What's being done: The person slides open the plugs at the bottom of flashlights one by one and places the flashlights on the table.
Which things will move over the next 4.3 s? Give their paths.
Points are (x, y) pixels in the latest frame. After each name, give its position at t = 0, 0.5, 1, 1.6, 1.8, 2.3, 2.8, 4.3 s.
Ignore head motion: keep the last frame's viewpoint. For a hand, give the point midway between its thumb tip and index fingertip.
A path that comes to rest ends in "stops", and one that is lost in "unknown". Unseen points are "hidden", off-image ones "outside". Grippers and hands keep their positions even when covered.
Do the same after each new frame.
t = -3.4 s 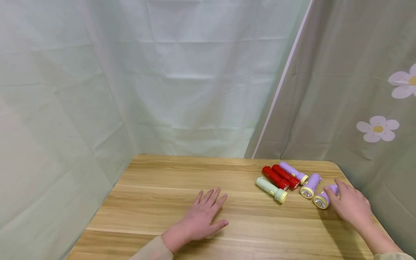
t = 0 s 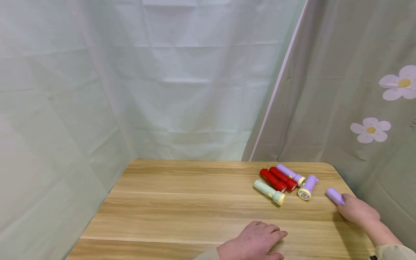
purple flashlight with yellow rim: hidden (341, 201) (341, 201) (342, 202) (343, 199) (321, 188) (294, 183) (250, 188)
left hand: (279, 247) (277, 248) (277, 246) (274, 241) (269, 234) (247, 213) (227, 199) (232, 181)

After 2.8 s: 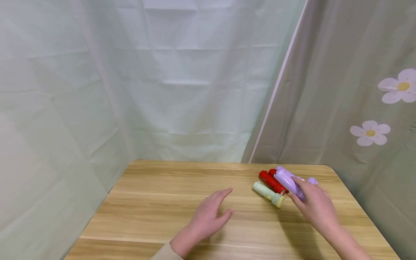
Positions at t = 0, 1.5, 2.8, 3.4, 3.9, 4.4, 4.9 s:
purple flashlight with yellow rim: (292, 185) (248, 189) (245, 191) (243, 190) (243, 192) stops
left hand: (226, 200) (231, 182) (227, 184) (227, 183) (225, 184) (225, 186) (225, 188)
right hand: (284, 187) (242, 190) (237, 191) (237, 190) (237, 191) stops

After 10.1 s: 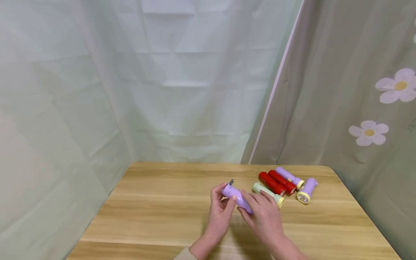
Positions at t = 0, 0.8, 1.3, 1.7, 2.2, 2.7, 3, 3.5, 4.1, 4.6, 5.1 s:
purple flashlight with yellow rim: (239, 199) (240, 199) (241, 200) (247, 202) (258, 202) (281, 204) (295, 205) (324, 211) (342, 219) stops
left hand: (225, 192) (226, 191) (228, 193) (232, 194) (237, 199) (247, 218) (254, 225) (267, 239) (275, 244) (273, 242) (272, 241)
right hand: (233, 200) (235, 199) (236, 201) (240, 203) (252, 205) (275, 207) (290, 209) (317, 216) (337, 225) (337, 225) (340, 223)

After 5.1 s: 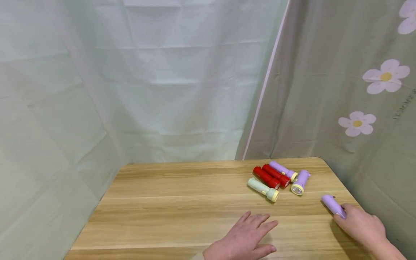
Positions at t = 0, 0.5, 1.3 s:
left hand: (270, 236) (270, 236) (260, 223)
right hand: (334, 213) (333, 209) (312, 188)

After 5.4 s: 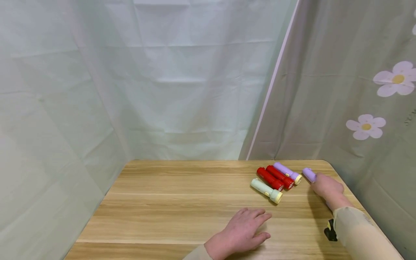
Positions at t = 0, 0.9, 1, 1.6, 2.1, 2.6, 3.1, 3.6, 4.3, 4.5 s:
purple flashlight with yellow rim: (315, 181) (319, 178) (319, 178) (307, 176) (289, 179) (274, 184) (262, 186) (252, 188) (247, 190) (246, 190)
left hand: (265, 226) (254, 223) (252, 222) (241, 216) (230, 209) (221, 200) (218, 190) (225, 184) (229, 183) (230, 183)
right hand: (310, 184) (314, 181) (314, 180) (299, 178) (283, 180) (267, 186) (255, 187) (245, 190) (239, 192) (238, 192)

